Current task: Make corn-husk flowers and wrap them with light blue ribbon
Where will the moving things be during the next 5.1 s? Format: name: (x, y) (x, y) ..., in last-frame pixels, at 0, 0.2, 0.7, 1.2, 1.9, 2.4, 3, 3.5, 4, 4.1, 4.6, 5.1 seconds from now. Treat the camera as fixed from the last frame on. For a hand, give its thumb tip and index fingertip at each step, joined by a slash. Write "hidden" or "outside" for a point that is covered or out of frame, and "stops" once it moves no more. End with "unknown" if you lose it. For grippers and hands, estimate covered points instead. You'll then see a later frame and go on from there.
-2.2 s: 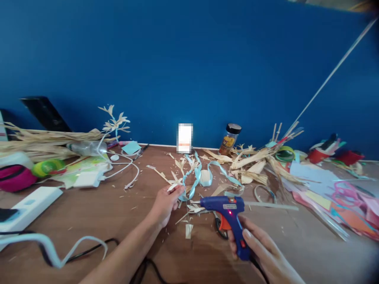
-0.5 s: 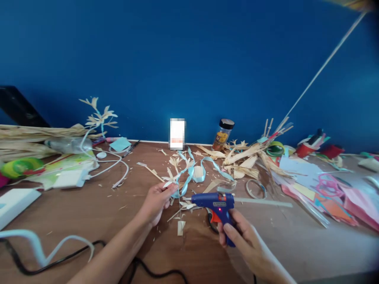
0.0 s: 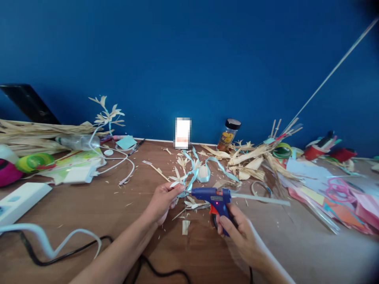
blue hot glue gun: (217, 200) (217, 200) (215, 203) (217, 202) (215, 203) (215, 201) (217, 200) (219, 198) (247, 196) (259, 197) (267, 196) (269, 198)
right hand: (222, 217)/(217, 217) (222, 218)/(217, 216) (222, 221)/(217, 216) (222, 221)/(217, 215) (221, 221)/(217, 214) (222, 220)/(218, 213) (224, 218)/(219, 212) (223, 217)/(219, 215) (254, 214)/(251, 201) (270, 213)/(267, 198) (274, 209)/(280, 199) (204, 189)/(197, 188)

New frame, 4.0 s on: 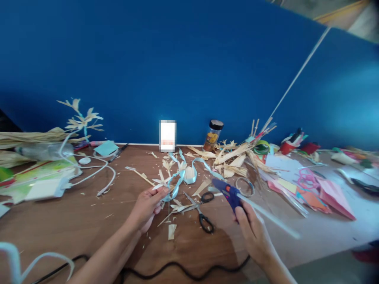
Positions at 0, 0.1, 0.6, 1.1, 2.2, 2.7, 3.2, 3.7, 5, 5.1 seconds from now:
blue hot glue gun: (230, 193) (240, 193) (249, 191) stops
corn-husk flower sprig with blue-wrapped stem: (163, 185) (163, 182) (164, 183) (167, 187) (170, 194) (173, 193) (172, 190) (170, 191) (168, 186) (168, 185)
left hand: (169, 189)/(168, 194) (169, 189)/(167, 193) (168, 189)/(167, 194) (172, 193)/(171, 198) (178, 204)/(173, 209) (178, 204)/(175, 209) (180, 204)/(175, 211) (183, 203)/(176, 213) (177, 199)/(173, 205) (177, 199)/(174, 205)
right hand: (236, 210)/(233, 198) (250, 207)/(247, 194) (255, 202)/(260, 192) (187, 191)/(181, 191) (179, 195)/(182, 200) (179, 193)/(182, 195) (179, 195)/(182, 196) (178, 195)/(181, 196) (177, 194)/(177, 197) (176, 194)/(177, 197)

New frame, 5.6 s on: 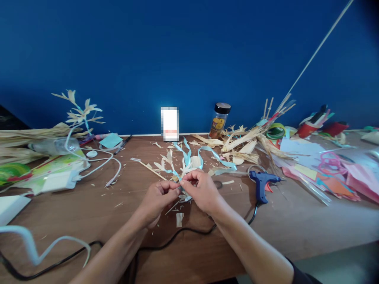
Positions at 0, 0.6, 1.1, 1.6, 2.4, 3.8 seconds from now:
corn-husk flower sprig with blue-wrapped stem: (175, 174) (168, 174) (170, 175) (177, 180) (178, 180) (181, 179)
left hand: (183, 190)/(183, 190) (172, 181)/(170, 186) (175, 184)/(172, 189) (181, 194)/(180, 195) (184, 190)/(178, 199) (182, 188)/(181, 192)
right hand: (183, 181)/(183, 182) (183, 177)/(179, 182) (177, 184)/(179, 188) (181, 186)/(172, 187) (179, 184)/(179, 186) (181, 182)/(178, 184)

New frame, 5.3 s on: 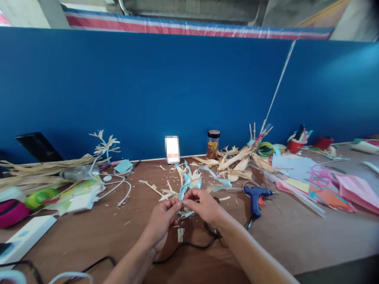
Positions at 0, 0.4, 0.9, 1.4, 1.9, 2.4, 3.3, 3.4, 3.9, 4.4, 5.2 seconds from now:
corn-husk flower sprig with blue-wrapped stem: (180, 193) (181, 189) (158, 184) (141, 188) (129, 208) (128, 213) (132, 180) (137, 177) (141, 176) (174, 180) (173, 183)
small corn-husk flower: (187, 215) (187, 215) (187, 215) (187, 215) (187, 215) (187, 215) (260, 179) (269, 175) (245, 175) (234, 174) (179, 177)
long light blue ribbon: (186, 182) (186, 181) (183, 187) (175, 193) (177, 192) (178, 195) (180, 188) (180, 186) (181, 186) (183, 181) (184, 172)
left hand: (183, 202)/(182, 207) (185, 196)/(183, 202) (163, 189)/(162, 191) (150, 194)/(149, 197) (139, 219)/(137, 220) (137, 224)/(135, 226) (142, 186)/(140, 189) (145, 183)/(145, 186) (148, 181)/(147, 184) (178, 185)/(177, 187) (175, 190)/(176, 191)
right hand: (184, 202)/(183, 201) (188, 197)/(186, 195) (203, 180)/(200, 188) (176, 168)/(174, 170) (205, 166)/(203, 168) (199, 207)/(197, 212) unknown

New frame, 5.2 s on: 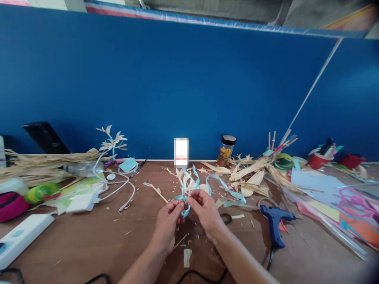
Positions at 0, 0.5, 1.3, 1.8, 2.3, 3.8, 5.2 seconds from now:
small corn-husk flower: (190, 189) (180, 200) (179, 197) (177, 198) (177, 199) (180, 194) (223, 176)
long light blue ribbon: (196, 181) (196, 183) (197, 183) (196, 183) (196, 183) (197, 184) (196, 192)
right hand: (188, 198)/(191, 197) (187, 200)/(189, 199) (187, 200)/(189, 200) (188, 202)/(187, 200) (189, 203)/(195, 201) (191, 203)/(188, 199) (212, 183)/(208, 185)

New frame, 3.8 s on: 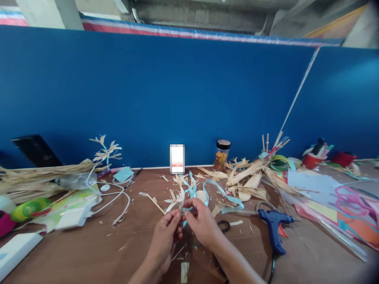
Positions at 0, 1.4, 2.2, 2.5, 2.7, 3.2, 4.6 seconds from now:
small corn-husk flower: (175, 203) (218, 182) (188, 197) (182, 204) stops
long light blue ribbon: (192, 191) (192, 200) (194, 188) stops
right hand: (187, 211)/(184, 208) (207, 190)/(204, 192) (186, 206)/(186, 207) (186, 207)/(185, 209) (185, 209)/(184, 211) (185, 211)/(188, 213) (185, 210)/(183, 211)

